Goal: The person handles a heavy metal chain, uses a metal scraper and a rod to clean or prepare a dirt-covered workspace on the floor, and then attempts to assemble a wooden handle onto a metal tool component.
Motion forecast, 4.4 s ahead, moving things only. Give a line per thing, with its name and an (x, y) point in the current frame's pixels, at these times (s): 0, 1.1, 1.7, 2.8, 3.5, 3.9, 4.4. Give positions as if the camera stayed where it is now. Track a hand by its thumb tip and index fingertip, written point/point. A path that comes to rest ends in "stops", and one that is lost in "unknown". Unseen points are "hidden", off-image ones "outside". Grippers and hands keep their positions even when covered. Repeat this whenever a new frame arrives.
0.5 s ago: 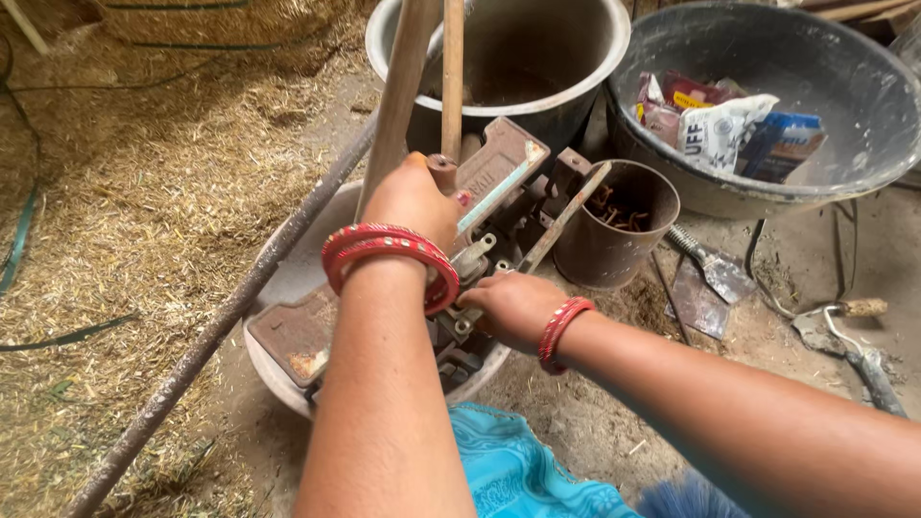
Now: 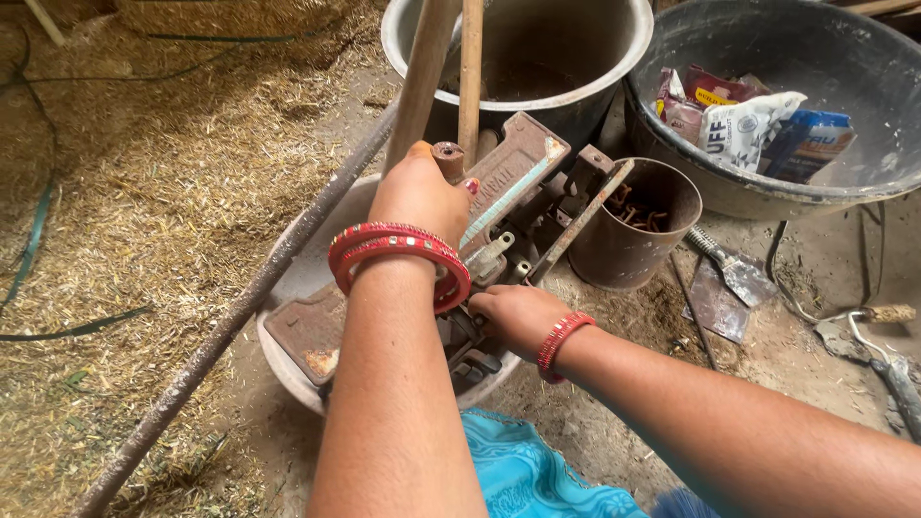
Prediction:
rusty brown cylindrical tool part: (448, 161) (419, 143) (449, 133) (763, 101) (853, 149) (915, 171) outside
curved metal lever handle: (489, 260) hidden (512, 182) (851, 82) outside outside outside
left hand: (470, 186)/(439, 166) (448, 153)/(411, 144) (482, 143)/(438, 126) (793, 134)/(814, 20) (835, 169)/(880, 107) (898, 169)/outside outside
right hand: (487, 328)/(474, 310) (473, 292)/(468, 269) (524, 191)/(526, 172) (877, 112)/(856, 76) outside outside outside

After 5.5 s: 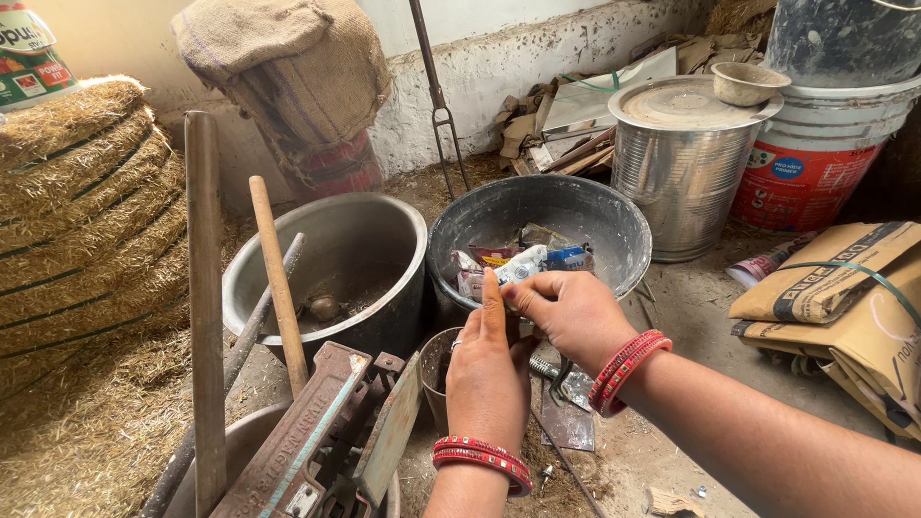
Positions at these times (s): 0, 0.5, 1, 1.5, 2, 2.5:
rusty brown cylindrical tool part: (515, 345) (492, 327) (478, 359) (483, 319) (493, 353) (509, 371)
curved metal lever handle: (554, 366) (551, 368) (543, 346) (521, 306) (557, 343) (543, 335)
left hand: (524, 339)/(485, 265) (508, 332)/(484, 290) (463, 299)/(443, 283) (492, 330)/(477, 287) (495, 325)/(492, 293) (492, 292)/(502, 274)
right hand: (508, 296)/(507, 306) (505, 315)/(495, 297) (509, 314)/(496, 294) (512, 315)/(503, 297) (512, 325)/(497, 309) (506, 304)/(506, 292)

